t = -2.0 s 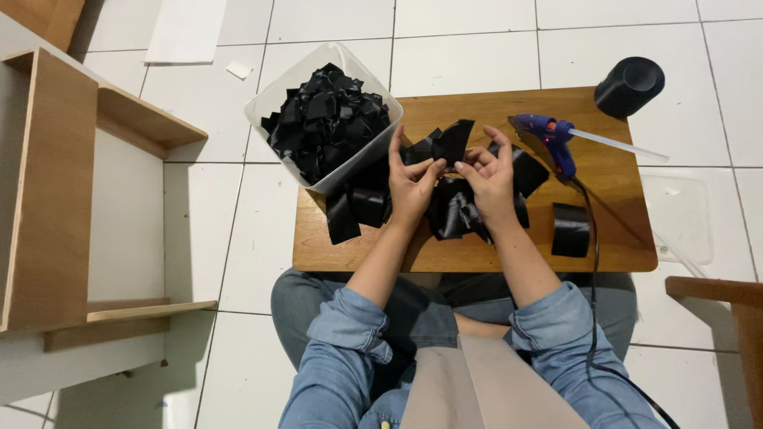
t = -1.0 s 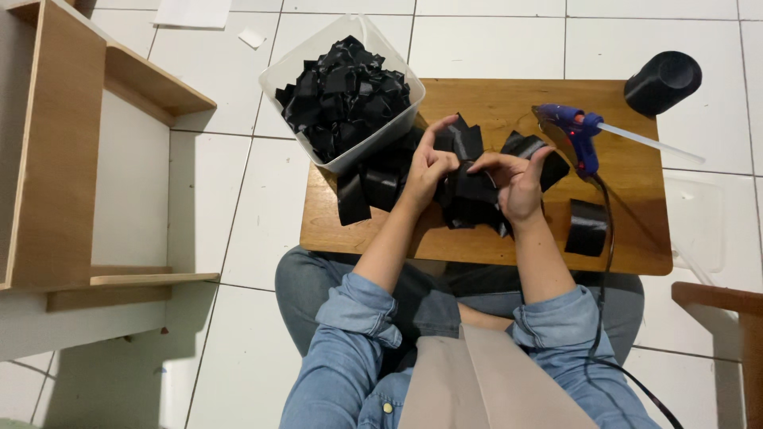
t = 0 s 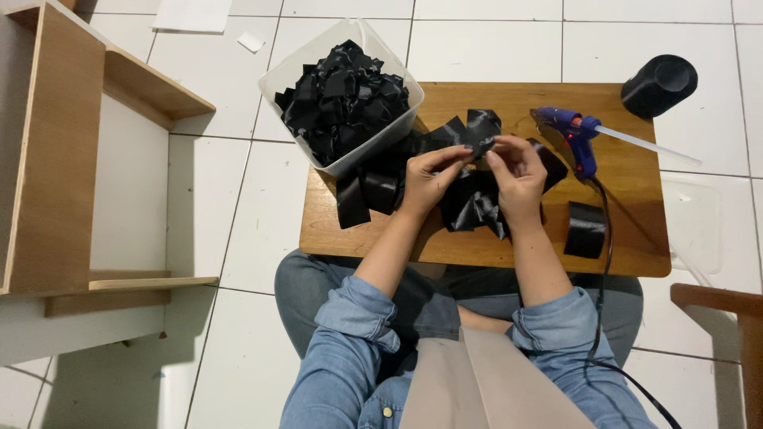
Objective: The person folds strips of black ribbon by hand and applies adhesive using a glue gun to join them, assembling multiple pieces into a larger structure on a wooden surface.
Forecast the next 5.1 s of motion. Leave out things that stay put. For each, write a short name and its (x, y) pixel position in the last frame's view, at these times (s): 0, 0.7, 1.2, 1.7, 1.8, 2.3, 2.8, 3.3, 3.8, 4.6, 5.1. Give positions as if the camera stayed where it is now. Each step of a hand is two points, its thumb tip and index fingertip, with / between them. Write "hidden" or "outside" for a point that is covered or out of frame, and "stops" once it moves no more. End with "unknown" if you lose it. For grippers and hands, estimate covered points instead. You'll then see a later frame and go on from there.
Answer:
folded black ribbon piece: (482, 131) (484, 133) (486, 132) (482, 140) (481, 140) (483, 139) (492, 141) (456, 141) (306, 96) hidden hidden
black ribbon strip: (585, 230) (585, 230) (585, 230) (585, 230) (585, 230) (585, 230) (585, 230) (585, 230) (585, 230) (581, 198) (497, 177)
left hand: (471, 160)/(470, 152) (471, 159)/(469, 150) (474, 158)/(468, 151) (468, 160)/(448, 133) (469, 159)/(447, 133) (474, 158)/(440, 134) (477, 164)/(455, 118) (449, 146)/(430, 121) (320, 100)/(295, 77) (446, 168)/(452, 156) (490, 183)/(482, 154)
right hand: (485, 151)/(494, 135) (477, 154)/(481, 149) (474, 156)/(485, 154) (480, 153)/(509, 157) (481, 153)/(512, 157) (483, 153)/(517, 155) (498, 153)/(531, 150) (500, 144)/(523, 137) (530, 150)/(538, 145) (587, 206)/(592, 187) (507, 170)/(514, 158)

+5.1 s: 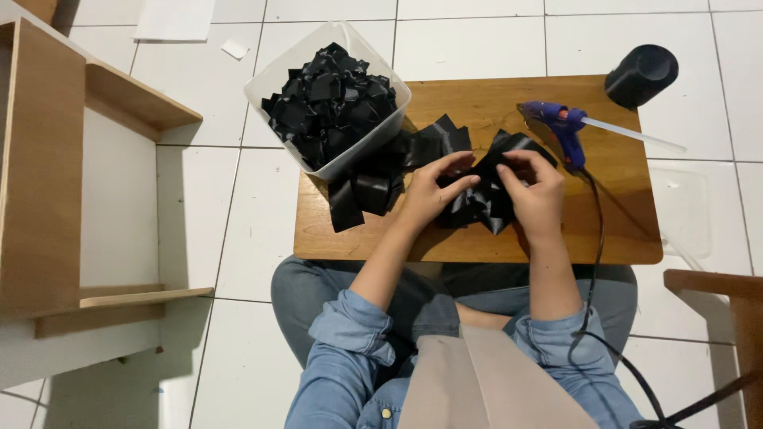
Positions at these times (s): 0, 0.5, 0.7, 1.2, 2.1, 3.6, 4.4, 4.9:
black ribbon strip: (489, 174) (472, 183) (468, 178) (463, 180) (455, 170) (446, 161) (456, 145) (456, 147)
purple hot glue gun: (560, 120) (560, 120) (560, 120) (560, 120) (562, 122) (563, 124) (533, 137) (532, 139)
left hand: (482, 181)/(473, 153) (469, 170)/(466, 161) (453, 163)/(449, 156) (445, 160)/(440, 156) (441, 164)/(406, 132) (434, 156)/(425, 147) (446, 133)/(441, 130) (444, 136)/(440, 132)
right hand: (498, 167)/(504, 155) (474, 178)/(482, 163) (502, 165)/(513, 151) (599, 148)/(602, 147) (547, 144)/(571, 129) (554, 137)/(568, 114) (511, 145)/(529, 148) (511, 145)/(529, 148)

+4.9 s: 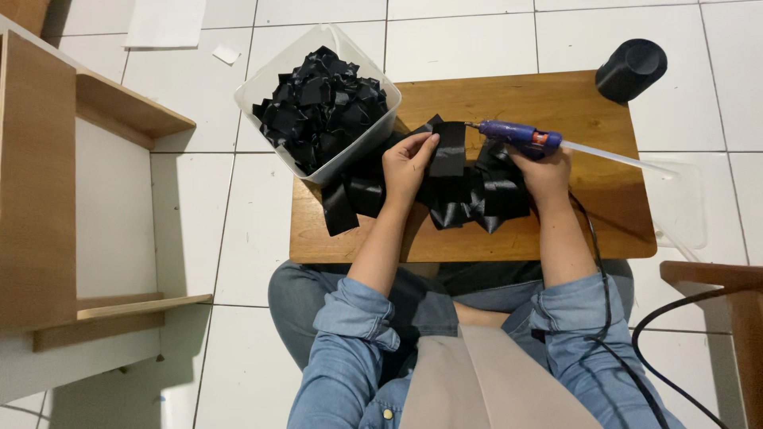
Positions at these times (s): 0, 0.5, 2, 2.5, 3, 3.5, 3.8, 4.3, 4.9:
black ribbon strip: (448, 149) (448, 149) (431, 131) (433, 135) (441, 140) stops
purple hot glue gun: (525, 138) (522, 138) (516, 153) (555, 127) (558, 116) stops
left hand: (436, 138)/(433, 134) (437, 138)/(433, 134) (415, 130)/(411, 129) (416, 133)/(413, 132) (422, 135)/(422, 134) stops
right hand: (504, 145)/(522, 147) (497, 146)/(517, 150) (500, 165)/(519, 160) (534, 135)/(562, 129) (545, 135)/(572, 129) (533, 151)/(592, 134) (519, 194)/(557, 177) (599, 370)/(586, 337) (684, 386)/(697, 390)

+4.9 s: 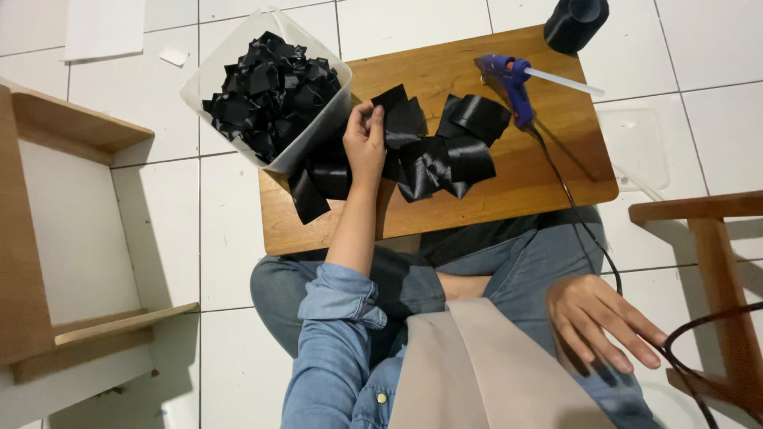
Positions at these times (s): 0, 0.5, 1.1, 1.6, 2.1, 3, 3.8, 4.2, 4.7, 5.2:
black ribbon strip: (397, 114) (399, 117) (397, 118) (400, 119) (416, 99) (420, 99) (417, 96) (419, 99) (407, 119) (407, 123)
left hand: (377, 112)/(379, 109) (380, 112)/(381, 113) (378, 113)/(376, 110) (384, 115)/(382, 106) (408, 122)/(402, 113) (420, 128)/(409, 108) (415, 130)/(404, 109) (417, 130)/(406, 108) (401, 117)/(390, 105) (399, 117)/(394, 116)
right hand: (639, 314)/(648, 314) (633, 323)/(648, 328) (430, 112)/(429, 99) (416, 140)/(416, 132) (421, 124)/(424, 116) (420, 117)/(428, 109) (424, 116)/(432, 103) (415, 119)/(420, 113) (412, 133)/(413, 127) (420, 112)/(418, 100)

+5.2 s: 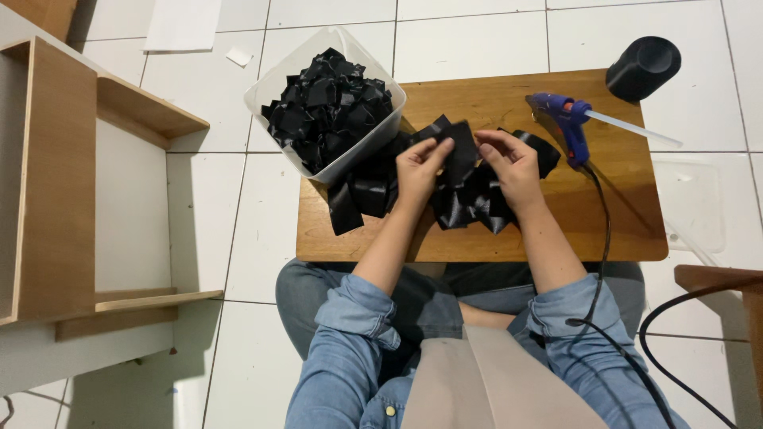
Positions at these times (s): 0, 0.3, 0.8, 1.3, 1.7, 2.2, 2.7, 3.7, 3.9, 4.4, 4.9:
black ribbon strip: (459, 151) (472, 160) (457, 161) (455, 161) (452, 158) (459, 166) (464, 165) (471, 146) (462, 147) (460, 146) (457, 136)
left hand: (450, 143)/(445, 141) (469, 151)/(465, 147) (453, 142)/(454, 144) (454, 142)/(455, 145) (448, 140)/(449, 140) (467, 150)/(467, 151) (472, 156)/(472, 150) (478, 165)/(466, 150) (467, 156)/(457, 145) (467, 157)/(461, 145) (445, 143)/(446, 135)
right hand: (475, 144)/(475, 132) (478, 147)/(486, 135) (473, 154)/(465, 148) (473, 152)/(460, 149) (475, 155)/(464, 146) (462, 161)/(469, 134) (466, 165)/(475, 129) (485, 143)/(494, 134) (479, 151)/(483, 140) (478, 152)/(490, 130) (539, 126)/(544, 149)

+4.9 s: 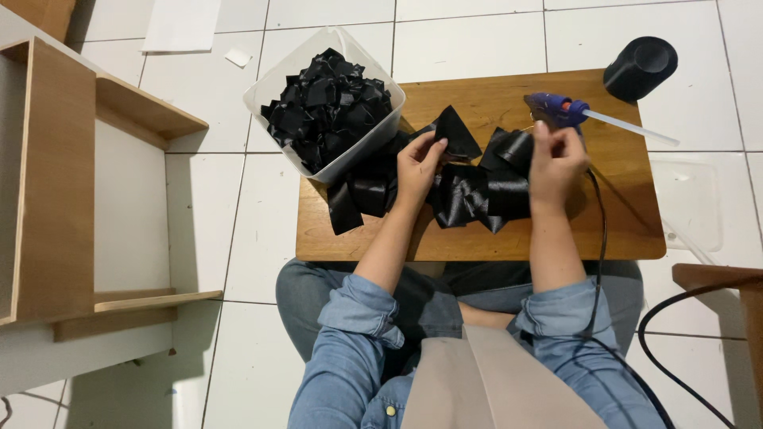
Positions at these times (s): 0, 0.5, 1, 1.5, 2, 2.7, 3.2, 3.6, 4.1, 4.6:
purple hot glue gun: (564, 113) (560, 111) (550, 114) (515, 143) (513, 143) (521, 141) (524, 140) (525, 143) (512, 152) (518, 147)
left hand: (445, 142)/(445, 134) (448, 140)/(442, 132) (445, 142)/(441, 132) (446, 141)/(441, 131) (446, 141)/(441, 131) (443, 140)/(440, 130) (443, 139)/(440, 131) (438, 137)/(436, 130) (436, 136)/(434, 129) (431, 134)/(431, 126)
right hand: (538, 125)/(542, 147) (555, 138)/(589, 112) (527, 135)/(545, 125) (496, 146)/(520, 138) (494, 149)/(516, 145) (506, 156)/(526, 148) (505, 154)/(525, 151) (506, 155)/(527, 152) (492, 161)/(512, 160) (501, 157)/(524, 154)

